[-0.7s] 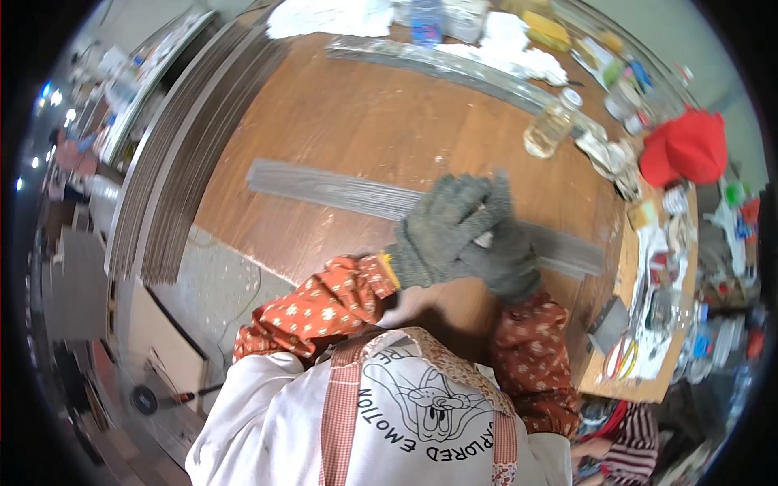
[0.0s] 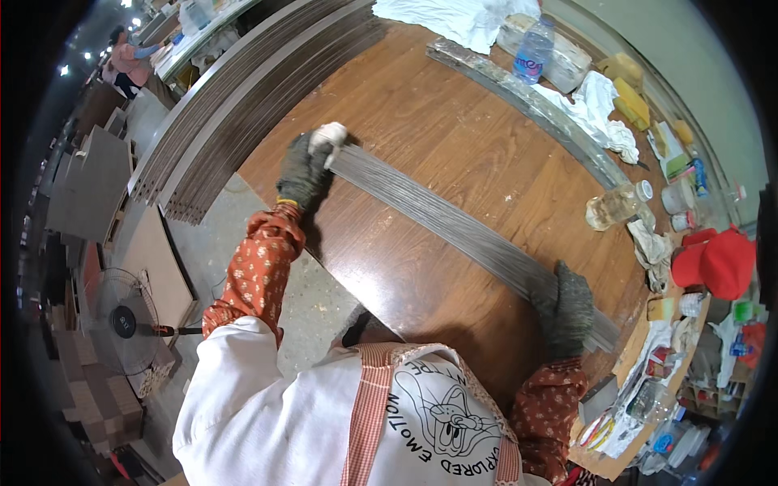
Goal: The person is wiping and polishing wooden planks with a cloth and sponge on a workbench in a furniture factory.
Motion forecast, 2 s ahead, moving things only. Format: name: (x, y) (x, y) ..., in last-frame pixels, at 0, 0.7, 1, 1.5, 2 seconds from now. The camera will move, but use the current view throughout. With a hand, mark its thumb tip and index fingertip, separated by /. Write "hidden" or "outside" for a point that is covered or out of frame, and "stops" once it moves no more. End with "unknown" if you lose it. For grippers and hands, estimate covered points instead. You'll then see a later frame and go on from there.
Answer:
crumpled off-white cloth: (328, 139) (356, 159) (278, 142) (339, 180) (361, 192)
white-capped clear bottle of yellowish liquid: (616, 207) (616, 207) (616, 207) (637, 214) (512, 171)
left hand: (333, 152)/(327, 137) (359, 180)/(356, 149) (277, 146)/(271, 134) (314, 168)/(333, 154) (359, 190)/(363, 165)
right hand: (536, 294)/(562, 265) (526, 295)/(555, 264) (539, 279)/(577, 251) (606, 203)/(638, 205) (500, 194)/(510, 150)

